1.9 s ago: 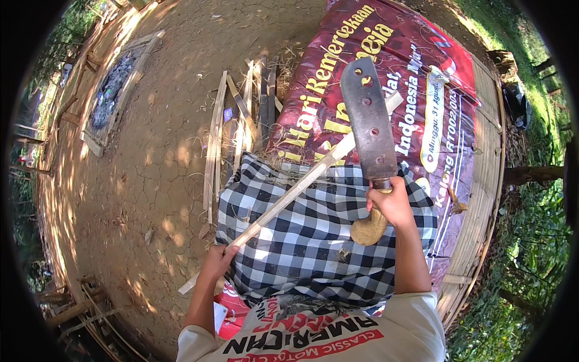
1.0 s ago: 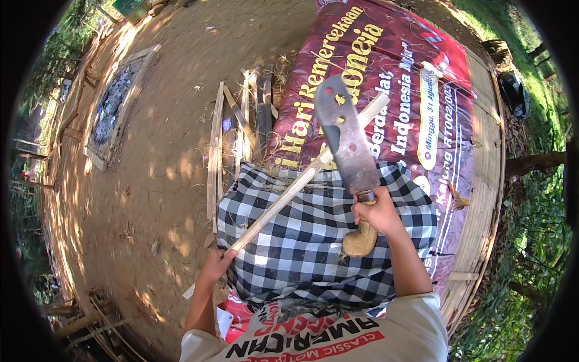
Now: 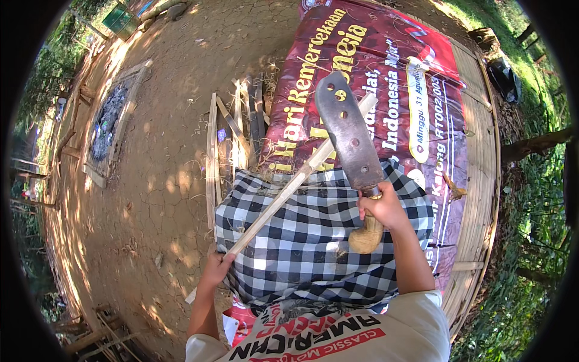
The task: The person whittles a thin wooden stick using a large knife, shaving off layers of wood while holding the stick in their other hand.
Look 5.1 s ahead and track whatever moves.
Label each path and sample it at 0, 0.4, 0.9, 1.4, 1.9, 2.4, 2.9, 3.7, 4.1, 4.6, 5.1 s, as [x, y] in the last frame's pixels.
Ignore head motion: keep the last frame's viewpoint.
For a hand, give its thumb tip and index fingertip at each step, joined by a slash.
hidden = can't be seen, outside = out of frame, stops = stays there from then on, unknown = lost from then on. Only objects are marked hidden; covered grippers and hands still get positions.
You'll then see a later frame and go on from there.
large knife with wooden handle: [357, 158] [351, 167] [335, 165] [330, 164] [340, 161] [338, 169] [354, 160] [348, 153] [354, 153] [333, 170] [352, 153]
right hand: [357, 206]/[358, 202] [358, 211]/[358, 204] [346, 208]/[347, 204] [342, 206]/[342, 202] [341, 207]/[342, 203] [351, 206]/[352, 203] [357, 204]/[357, 200] [346, 200]/[347, 198] [352, 200]/[353, 196] [341, 204]/[343, 201] [356, 192]/[357, 188]

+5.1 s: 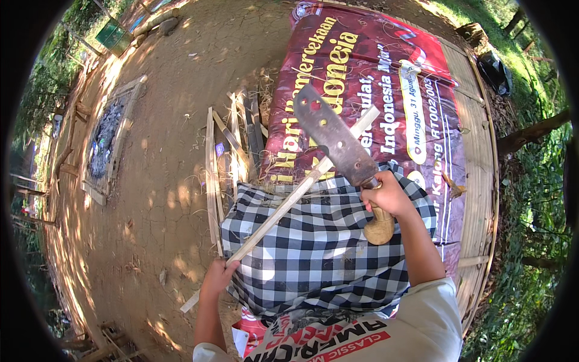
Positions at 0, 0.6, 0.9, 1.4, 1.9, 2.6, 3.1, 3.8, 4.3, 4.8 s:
large knife with wooden handle: [352, 161] [327, 179] [299, 207] [325, 205] [352, 205] [377, 221] [385, 216] [393, 217] [385, 216] [376, 219]
thin bamboo stick: [285, 206] [279, 206] [282, 195] [286, 209] [321, 194] [351, 212] [354, 203] [365, 206] stops
left hand: [236, 264]/[228, 274] [238, 261]/[229, 272] [238, 261]/[230, 271] [257, 258]/[251, 265] [305, 268]/[299, 270] [335, 283]/[322, 280] [336, 291]/[324, 282] [340, 292]/[327, 282] [337, 295]/[319, 284] [330, 298]/[315, 287]
right hand: [359, 198]/[359, 195] [339, 215]/[341, 214] [325, 237]/[325, 232] [320, 246]/[324, 236] [348, 252]/[353, 246] [370, 263]/[375, 257] [373, 269]/[376, 267] [377, 271]/[380, 267] [380, 267]/[382, 261] [378, 269]/[380, 262]

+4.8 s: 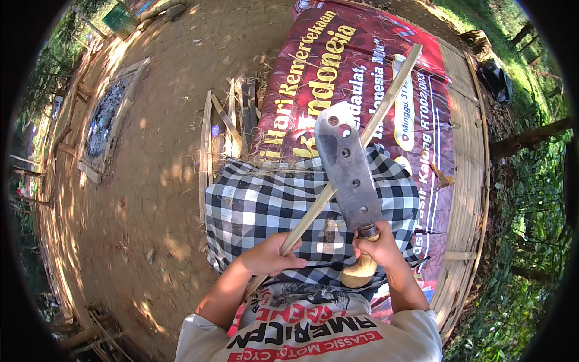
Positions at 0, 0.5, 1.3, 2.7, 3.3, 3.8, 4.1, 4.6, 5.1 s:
large knife with wooden handle: [356, 190] [352, 190] [356, 182] [423, 192] [428, 189] [421, 182] [302, 207] [329, 186] [343, 168]
thin bamboo stick: [342, 172] [337, 176] [182, 129] [308, 208] [315, 205] [307, 186] [324, 163] [336, 168] [328, 148]
left hand: [305, 265]/[291, 252] [304, 265]/[294, 250] [182, 145]/[189, 157] [322, 204]/[339, 201] [230, 223]/[227, 210] [263, 213]/[257, 214] [273, 218]/[271, 215] [280, 237]/[275, 240] [273, 227]/[269, 231]
right hand: [357, 241]/[359, 234] [346, 245]/[347, 240] [340, 232]/[342, 223] [402, 196]/[401, 187] [410, 189]/[409, 184] [394, 209]/[402, 205] [340, 227]/[342, 209] [362, 210]/[362, 196] [373, 195]/[376, 186]

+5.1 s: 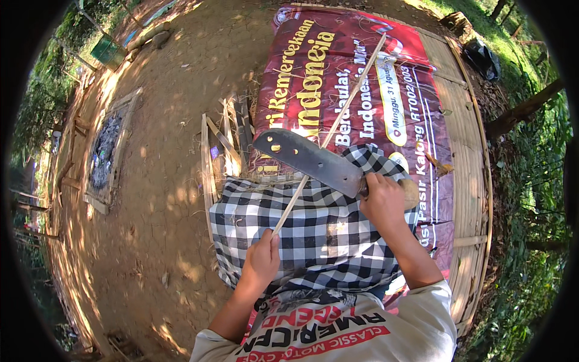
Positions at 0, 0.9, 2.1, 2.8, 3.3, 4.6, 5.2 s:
large knife with wooden handle: [336, 173] [348, 160] [347, 146] [292, 195] [351, 125] [345, 107] [359, 116]
thin bamboo stick: [318, 156] [313, 171] [318, 161] [284, 162] [291, 177] [283, 187] [282, 184]
left hand: [276, 238]/[272, 242] [258, 250]/[255, 254] [251, 262]/[250, 266] [248, 260]/[246, 266] [241, 269]/[238, 274] [241, 271]/[237, 274] [236, 272]/[234, 278]
right hand: [368, 195]/[369, 186] [377, 171]/[377, 165] [375, 168]/[378, 160] [322, 205]/[323, 197] [374, 143]/[378, 137] [363, 126]/[368, 119] [377, 131]/[383, 124]

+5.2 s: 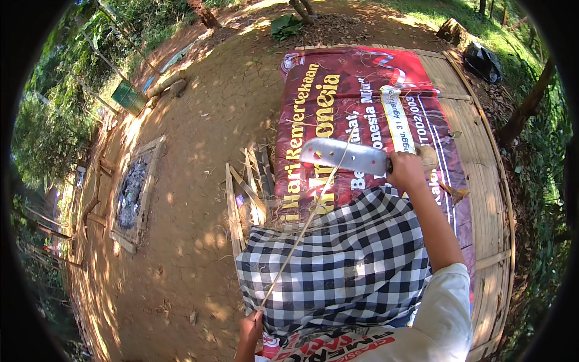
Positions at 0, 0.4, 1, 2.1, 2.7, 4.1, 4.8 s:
large knife with wooden handle: [369, 161] [349, 180] [399, 153] [399, 147] [345, 186] [331, 246] [334, 235]
thin bamboo stick: [304, 231] [301, 226] [295, 215] [311, 220] [316, 228] [321, 250] [315, 250]
left hand: [262, 311]/[260, 317] [259, 308]/[257, 314] [259, 306]/[257, 317] [271, 311]/[267, 318] stops
right hand: [388, 173]/[392, 166] [367, 196]/[370, 186] [400, 175]/[406, 174] [389, 171]/[394, 168] [355, 215]/[356, 212] [348, 271]/[347, 264] [343, 269]/[344, 261]

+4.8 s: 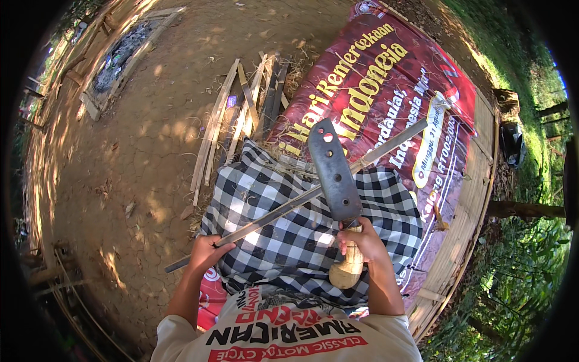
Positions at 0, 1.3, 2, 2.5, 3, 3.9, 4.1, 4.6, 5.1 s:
large knife with wooden handle: [342, 197] [353, 225] [394, 216] [400, 201] [397, 197] [389, 189] [407, 200] [407, 216] [419, 224]
thin bamboo stick: [303, 197] [353, 166] [342, 103] [364, 178] [364, 184] [343, 181] [362, 205] [366, 211] [366, 218]
left hand: [232, 246]/[224, 248] [297, 203]/[290, 201] [270, 181]/[269, 181] [282, 228]/[280, 234] [284, 232]/[281, 234] [281, 226]/[279, 221] [301, 234]/[304, 228] [307, 240]/[314, 226] [249, 269]/[239, 245]
right hand: [336, 238]/[338, 230] [352, 268]/[348, 255] [372, 256]/[374, 244] [362, 244]/[370, 237] [366, 239]/[372, 237] [352, 220]/[360, 215] [369, 215]/[374, 208] [374, 214]/[382, 212] [385, 213]/[396, 215]

